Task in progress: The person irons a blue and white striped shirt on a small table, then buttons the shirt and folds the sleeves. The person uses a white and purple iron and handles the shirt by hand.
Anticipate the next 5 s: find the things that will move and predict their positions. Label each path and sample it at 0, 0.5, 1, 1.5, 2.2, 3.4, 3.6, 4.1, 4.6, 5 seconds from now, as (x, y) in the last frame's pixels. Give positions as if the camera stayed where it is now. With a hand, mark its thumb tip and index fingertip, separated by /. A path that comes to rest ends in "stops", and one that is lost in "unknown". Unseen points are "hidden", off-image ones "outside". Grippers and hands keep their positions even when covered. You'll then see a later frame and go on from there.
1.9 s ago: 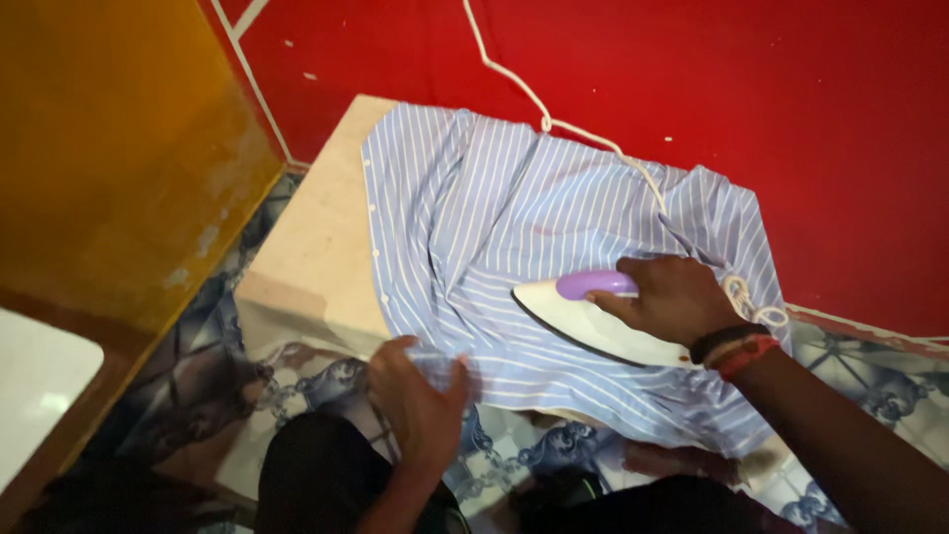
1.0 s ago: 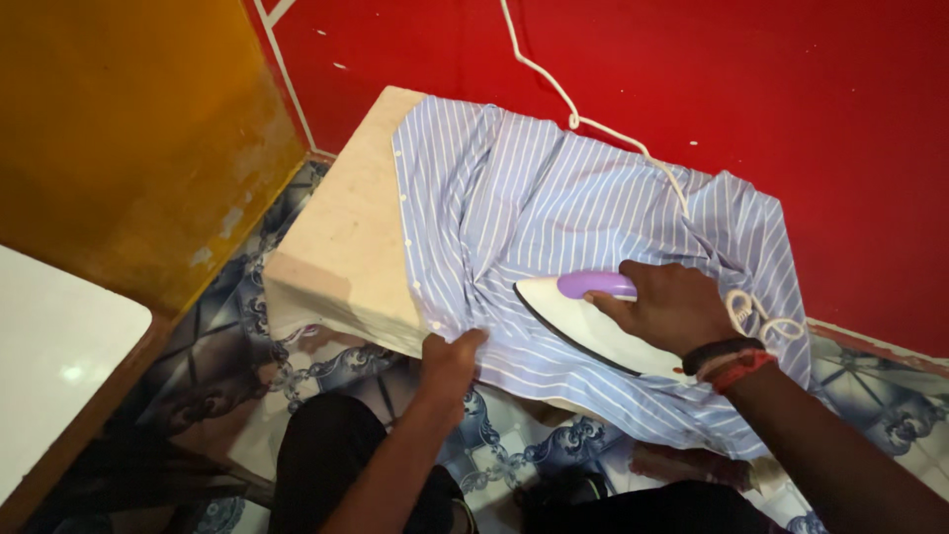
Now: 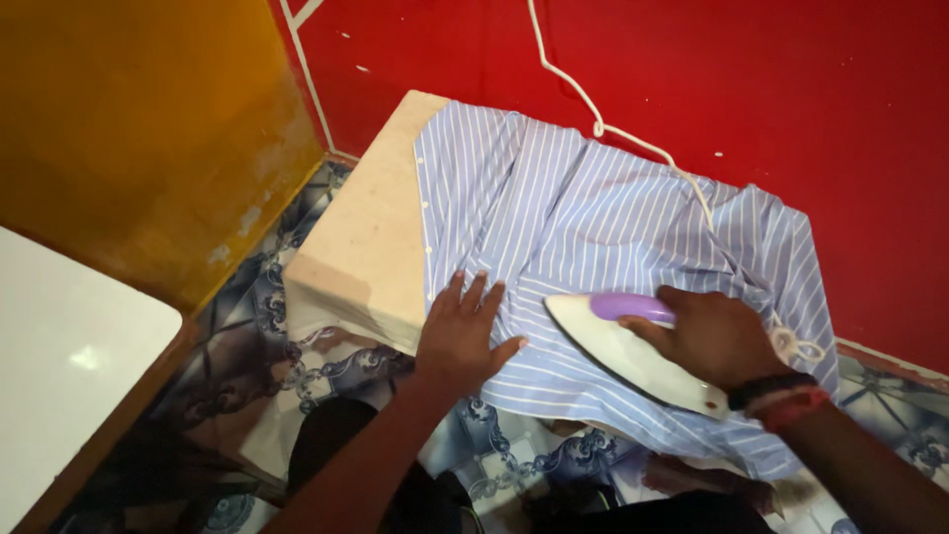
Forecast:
white and purple iron: (633, 344) (616, 332) (627, 334) (609, 323) (597, 317) (583, 303) (585, 314) (585, 315) (563, 305) (561, 307)
left hand: (524, 342)/(497, 280) (517, 326)/(494, 253) (523, 336)/(469, 268) (523, 331)/(493, 268) (523, 336)/(468, 267) stops
right hand: (626, 326)/(659, 309) (611, 316)/(641, 301) (624, 317)/(646, 291) (600, 305)/(620, 287) (586, 297)/(605, 277) (567, 282)/(589, 265) (573, 295)/(592, 276) (572, 299)/(592, 280) (548, 291)/(565, 266) (546, 289)/(566, 260)

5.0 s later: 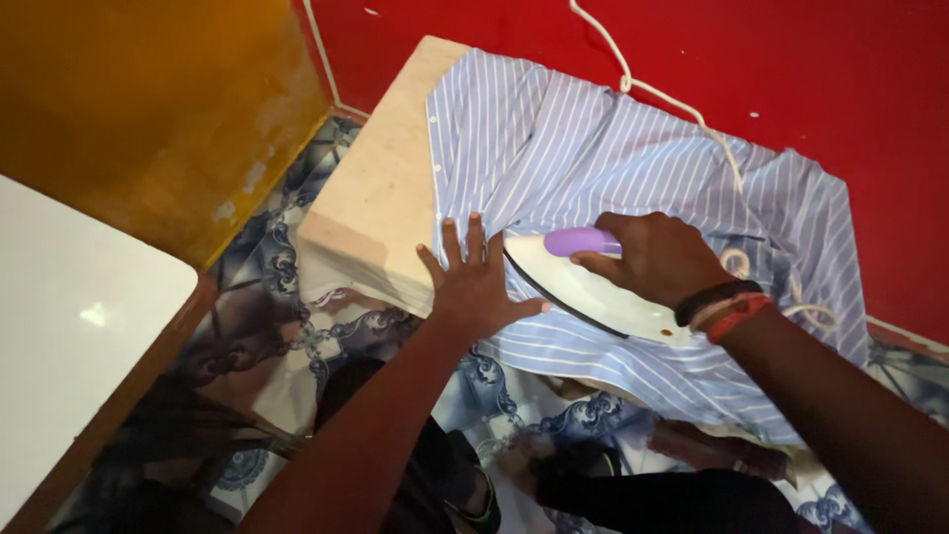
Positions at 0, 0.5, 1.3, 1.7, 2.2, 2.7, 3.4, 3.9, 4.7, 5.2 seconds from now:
white and purple iron: (592, 282) (655, 306) (685, 288) (690, 307) (695, 289) (702, 299) (691, 303) (692, 306) (703, 303) (713, 292)
left hand: (546, 311)/(493, 232) (544, 309)/(489, 230) (679, 413)/(690, 394) (693, 413)/(697, 405) (750, 419)/(754, 408) (757, 452)/(759, 416) (608, 315)/(579, 254) (617, 308)/(583, 227) (609, 250)/(605, 202) (622, 139)/(622, 134)
right hand: (577, 262)/(600, 232) (652, 289)/(666, 265) (678, 268)/(697, 245) (685, 295)/(702, 266) (686, 263)/(712, 247) (694, 282)/(710, 260) (686, 284)/(712, 259) (695, 275)/(718, 249) (706, 275)/(714, 240) (731, 288)/(732, 241)

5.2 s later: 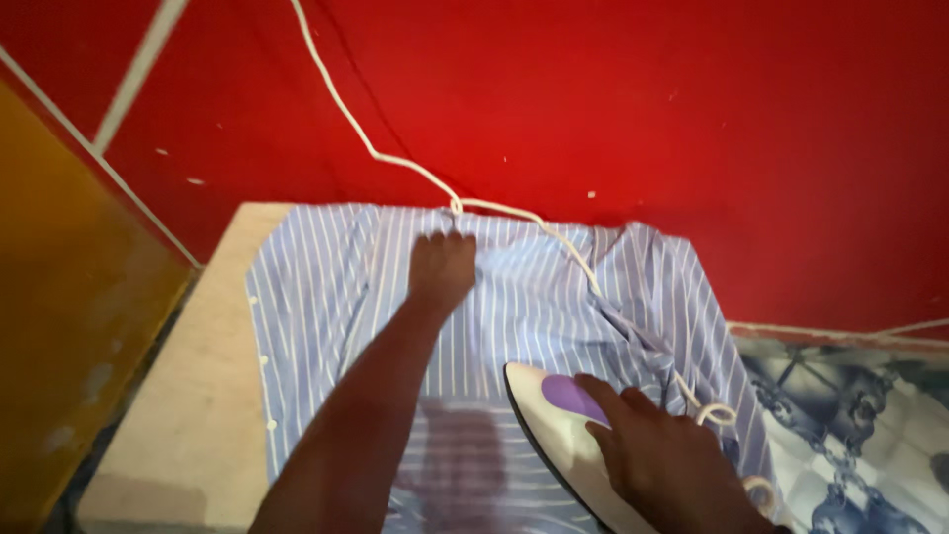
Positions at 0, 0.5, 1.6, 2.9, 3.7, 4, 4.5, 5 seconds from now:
white and purple iron: (581, 442) (577, 443) (604, 421) (570, 429) (578, 482) (571, 477) (577, 465) (582, 472)
blue and white striped shirt: (489, 363) (494, 363) (489, 408) stops
left hand: (465, 263)/(465, 256) (541, 251)/(540, 242) (531, 451)/(513, 360) outside/(541, 484) (457, 459)/(407, 417) (455, 414)/(429, 375) (485, 414)/(464, 342) (484, 419)/(451, 324)
right hand: (596, 433)/(583, 373) (594, 446)/(587, 389) (617, 399)/(591, 343) (570, 396)/(547, 351) (579, 454)/(549, 393) (576, 455)/(548, 392) (576, 433)/(548, 385) (594, 440)/(558, 385)

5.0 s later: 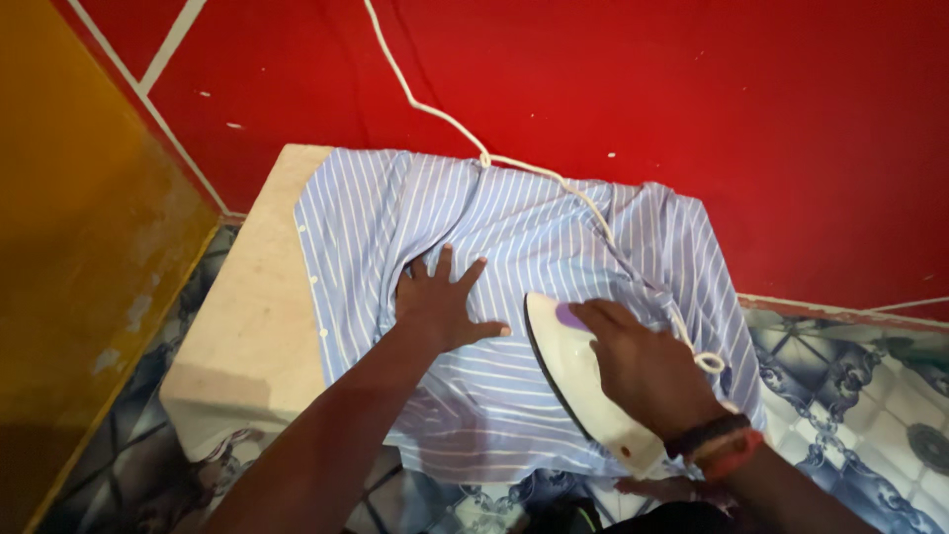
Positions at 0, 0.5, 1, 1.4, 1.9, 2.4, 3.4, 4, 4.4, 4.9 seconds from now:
white and purple iron: (592, 375) (585, 355) (580, 354) (576, 360) (561, 337) (575, 361) (270, 476) hidden hidden outside
left hand: (507, 338)/(481, 257) (503, 332)/(497, 262) (512, 331)/(471, 256) (503, 336)/(465, 263) (503, 342)/(466, 260) (505, 346)/(467, 264) (455, 424)/(459, 403) outside (223, 421)/(231, 389) outside
right hand: (604, 349)/(575, 305) (588, 327)/(566, 286) (582, 330)/(558, 290) (578, 337)/(549, 291) (558, 305)/(538, 270) (579, 332)/(549, 292) (278, 434)/(242, 303) outside unknown

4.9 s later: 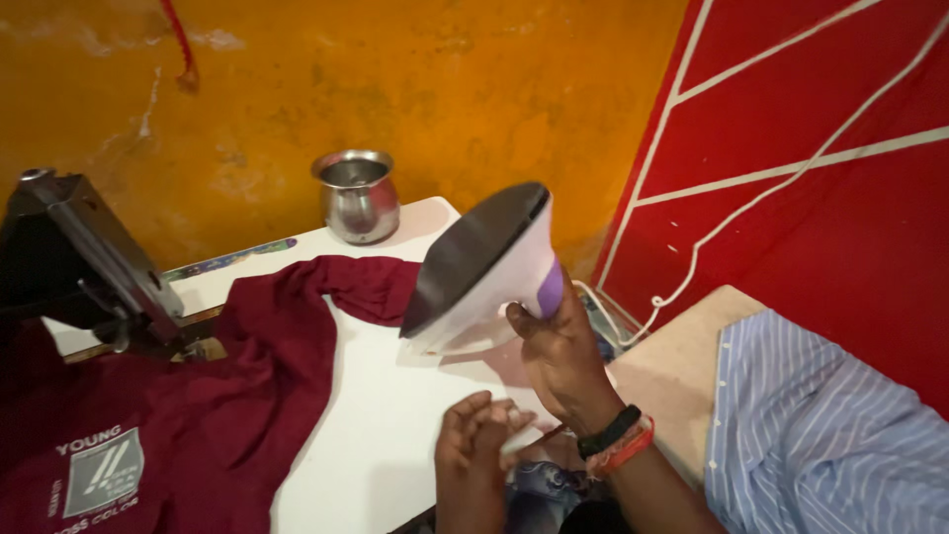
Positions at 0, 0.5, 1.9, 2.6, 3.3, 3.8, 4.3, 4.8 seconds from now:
white and purple iron: (486, 274) (465, 279) (413, 286) (433, 283) (458, 245) (459, 256) (448, 251) (476, 246)
left hand: (503, 411)/(493, 398) (539, 340)/(488, 300) (429, 300)/(447, 306) (499, 316)/(486, 310) (523, 315)/(487, 274) (525, 334)/(494, 287) (507, 327)/(485, 286) (511, 339)/(504, 301)
right hand: (514, 322)/(533, 253) (493, 309)/(496, 283) (505, 382)/(481, 302) (550, 332)/(553, 325) (572, 341)/(551, 297) (530, 361)/(518, 314) (526, 382)/(531, 350) (579, 294)/(583, 289)

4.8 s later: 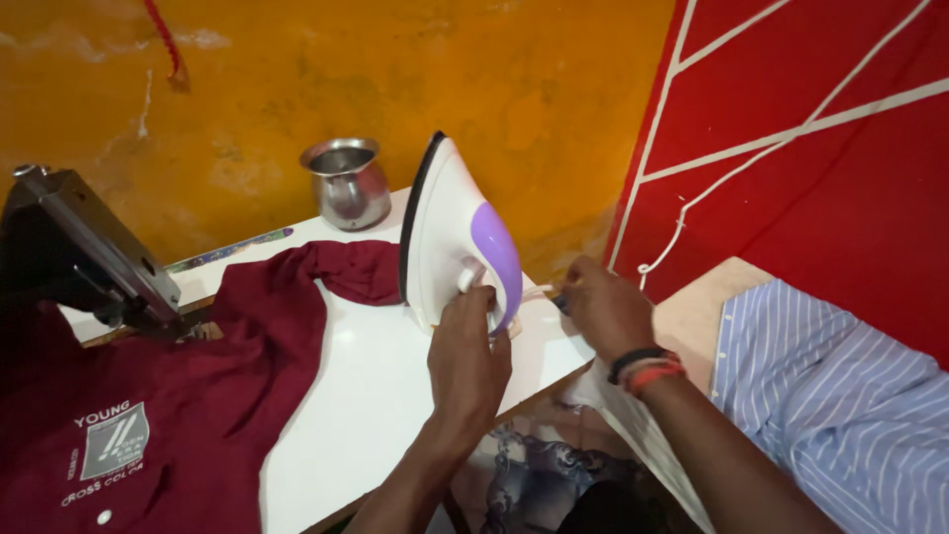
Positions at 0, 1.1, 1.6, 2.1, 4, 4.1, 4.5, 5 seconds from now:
white and purple iron: (460, 245) (478, 236) (469, 231) hidden hidden hidden hidden hidden
blue and white striped shirt: (845, 415) (845, 415) (845, 415) (845, 415) outside outside outside outside
left hand: (502, 334)/(493, 296) (523, 322)/(500, 275) (713, 473)/(692, 393) outside unknown
right hand: (569, 285)/(574, 279) (496, 292)/(515, 268) (704, 406)/(727, 372) outside unknown

